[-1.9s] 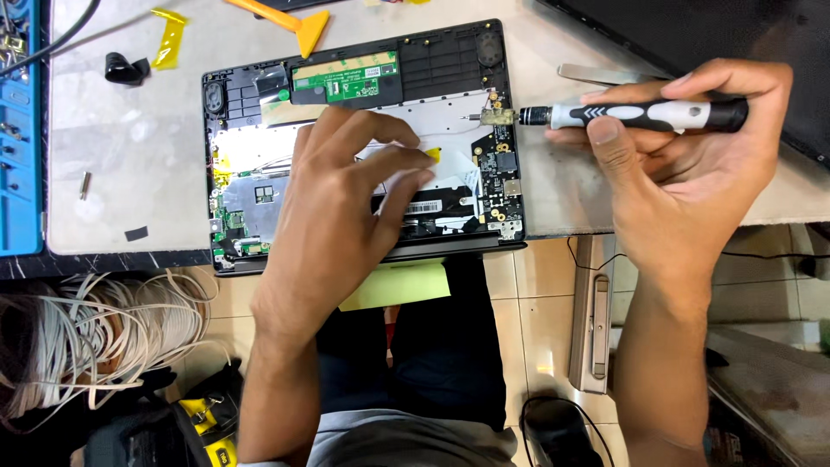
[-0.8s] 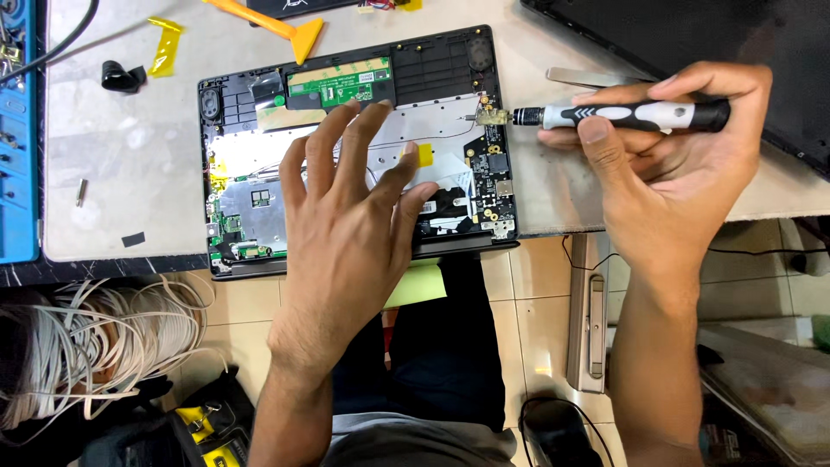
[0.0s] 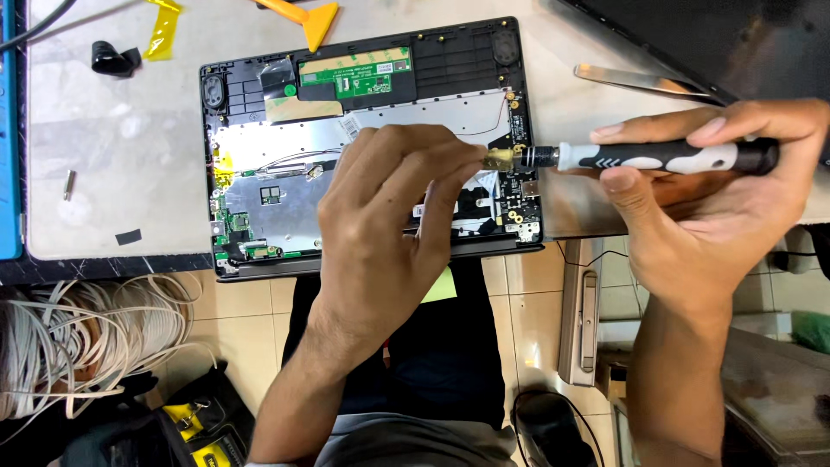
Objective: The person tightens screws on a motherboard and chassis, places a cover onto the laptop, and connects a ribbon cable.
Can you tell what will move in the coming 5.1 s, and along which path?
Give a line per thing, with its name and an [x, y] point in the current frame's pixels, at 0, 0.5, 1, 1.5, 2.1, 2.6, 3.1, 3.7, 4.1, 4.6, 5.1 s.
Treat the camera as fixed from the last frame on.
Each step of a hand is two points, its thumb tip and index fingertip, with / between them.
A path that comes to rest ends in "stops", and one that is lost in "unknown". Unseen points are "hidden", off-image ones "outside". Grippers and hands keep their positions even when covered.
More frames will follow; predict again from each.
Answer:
black and white precision screwdriver: [641, 157] [663, 171] [650, 159] [636, 150] [630, 146] [634, 149] [637, 160] [641, 186] [637, 191] [650, 177] [673, 192]
left hand: [464, 161]/[479, 152] [460, 152]/[456, 142] [450, 143]/[449, 128] [444, 144]/[441, 130] [452, 161]/[439, 131] [446, 149]/[447, 140] [447, 146]/[448, 142] [437, 162]/[447, 153] [439, 165]/[448, 150] [468, 169]/[469, 156] [498, 233]/[483, 156]
right hand: [604, 154]/[721, 137] [680, 181]/[721, 151] [665, 172]/[755, 154] [643, 166]/[740, 145] [641, 158]/[728, 132] [645, 166]/[732, 136] [641, 178]/[741, 161] [657, 202]/[743, 204] [648, 202]/[739, 205] [664, 190]/[750, 171] [715, 195]/[699, 174]

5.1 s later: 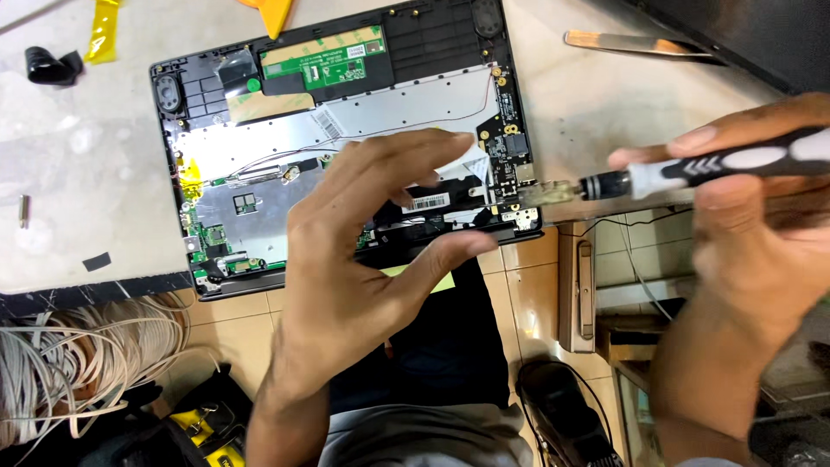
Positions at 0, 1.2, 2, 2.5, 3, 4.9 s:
black and white precision screwdriver: [677, 173] [650, 62] hidden hidden hidden hidden
left hand: [492, 238]/[469, 154] [545, 253]/[507, 169] [538, 252]/[507, 166] [530, 255]/[511, 164] [530, 268]/[513, 176] [519, 257]/[502, 165]
right hand: [725, 177]/[703, 150] [665, 48]/[651, 55] unknown

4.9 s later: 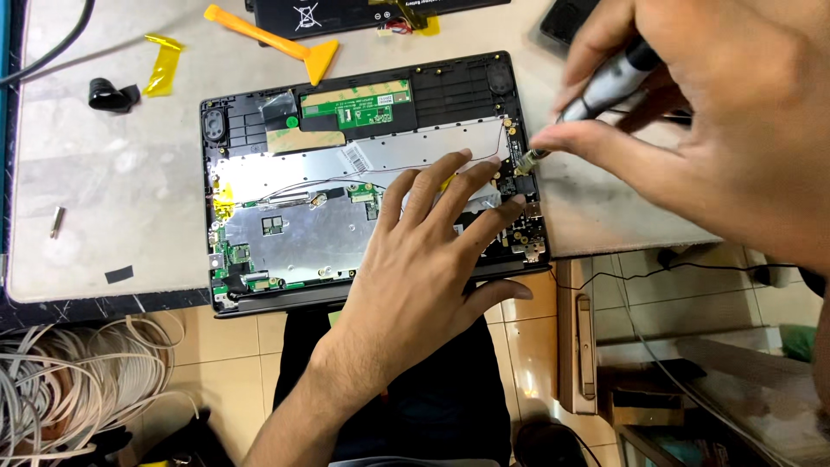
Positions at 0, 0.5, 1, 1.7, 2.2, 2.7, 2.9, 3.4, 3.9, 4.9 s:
black and white precision screwdriver: hidden hidden [686, 106] [668, 156] [561, 156] [557, 156] [559, 157] [559, 157] [566, 159] [579, 161]
left hand: [531, 294]/[517, 205] [532, 292]/[518, 204] [537, 265]/[500, 181] [451, 183]/[471, 176] [429, 180]/[443, 183] [429, 181]/[442, 183] [429, 178]/[444, 178] [430, 178]/[442, 177] [454, 196]/[467, 178] [456, 193]/[473, 177]

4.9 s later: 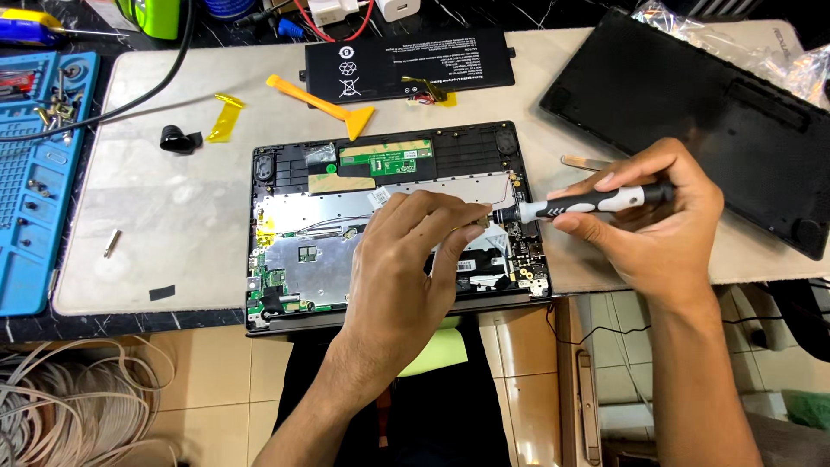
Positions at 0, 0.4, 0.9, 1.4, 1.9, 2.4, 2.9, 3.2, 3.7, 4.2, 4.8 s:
black and white precision screwdriver: [571, 205] [558, 210] [505, 220] [458, 225] [439, 262] [440, 266] [473, 270] [471, 266] [437, 279] [442, 272] [439, 271]
left hand: [469, 224]/[483, 212] [455, 227]/[466, 223] [407, 249]/[416, 243] [342, 255]/[356, 225] [326, 265]/[344, 246] [327, 283]/[342, 263] [355, 297]/[360, 286] [359, 284]/[364, 272] [380, 294]/[396, 278] [371, 296]/[391, 264] [390, 297]/[405, 268]
right hand: [554, 220]/[611, 190] [543, 226]/[602, 195] [498, 235]/[546, 207] [457, 238]/[490, 213] [438, 278]/[432, 230] [437, 274]/[424, 249] [454, 286]/[455, 249] [450, 286]/[450, 250] [429, 286]/[426, 246] [432, 276]/[442, 246] [438, 275]/[444, 245]

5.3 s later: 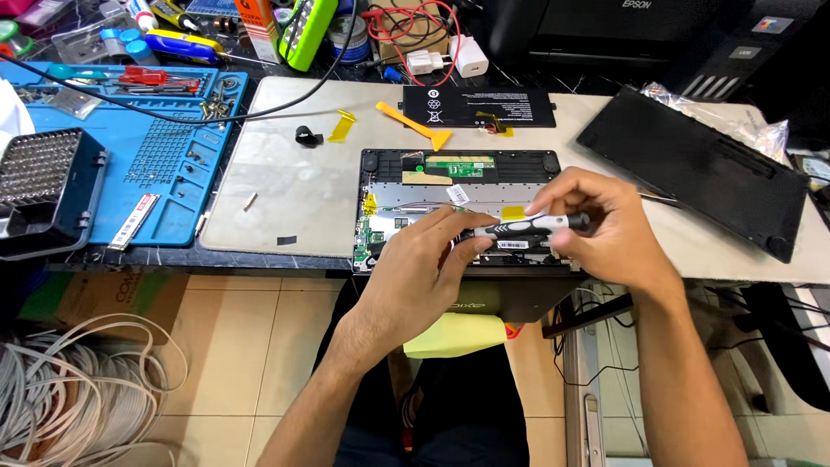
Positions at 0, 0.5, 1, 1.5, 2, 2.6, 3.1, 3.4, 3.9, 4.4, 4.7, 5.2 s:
black and white precision screwdriver: [514, 228] [520, 273] [504, 246] [507, 259] [514, 266] stops
left hand: [484, 239]/[497, 225] [481, 277]/[502, 262] [468, 261]/[484, 238] [468, 269]/[487, 248] [472, 275]/[493, 256] [472, 279]/[493, 260] [473, 278]/[492, 258] [474, 278]/[493, 257] [472, 278]/[492, 257] [479, 275]/[496, 254] stops
right hand: [541, 238]/[533, 209] [663, 277]/[599, 253] [564, 262]/[546, 219] [676, 315]/[634, 239] [666, 344]/[633, 258] [635, 345]/[625, 270] [626, 327]/[622, 267] [614, 314]/[619, 265] [600, 305]/[618, 269] [529, 269]/[572, 257] stops

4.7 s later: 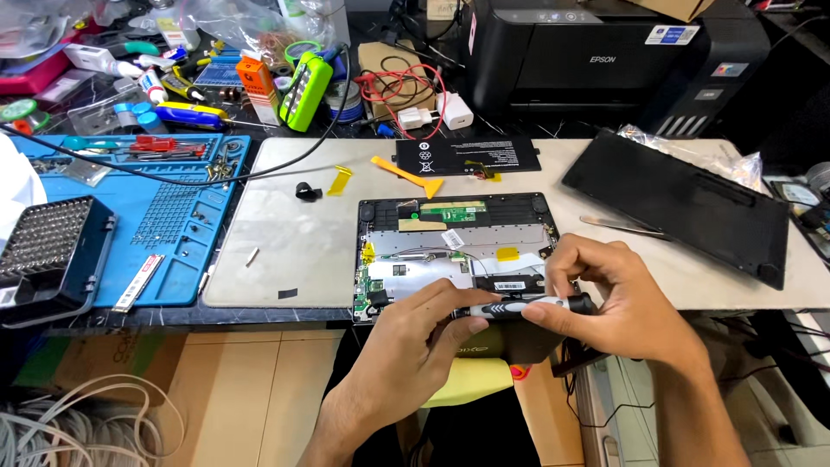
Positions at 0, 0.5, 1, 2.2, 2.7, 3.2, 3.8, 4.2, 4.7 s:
black and white precision screwdriver: [511, 309] [511, 308] [503, 305] [512, 302] [529, 308] [520, 301] [534, 292] [598, 268] [666, 262]
left hand: [479, 321]/[494, 299] [478, 320]/[492, 297] [466, 316]/[480, 294] [483, 311]/[499, 292] [497, 318]/[513, 300] [485, 316]/[497, 294] [505, 306]/[507, 262] [529, 274]/[535, 259] [588, 260]/[597, 257]
right hand: [525, 309]/[567, 300] [524, 307]/[562, 301] [519, 303]/[552, 296] [523, 300]/[557, 295] [540, 305]/[575, 301] [533, 300]/[563, 297] [540, 299]/[556, 285] [603, 283]/[630, 266] [679, 260]/[705, 256]

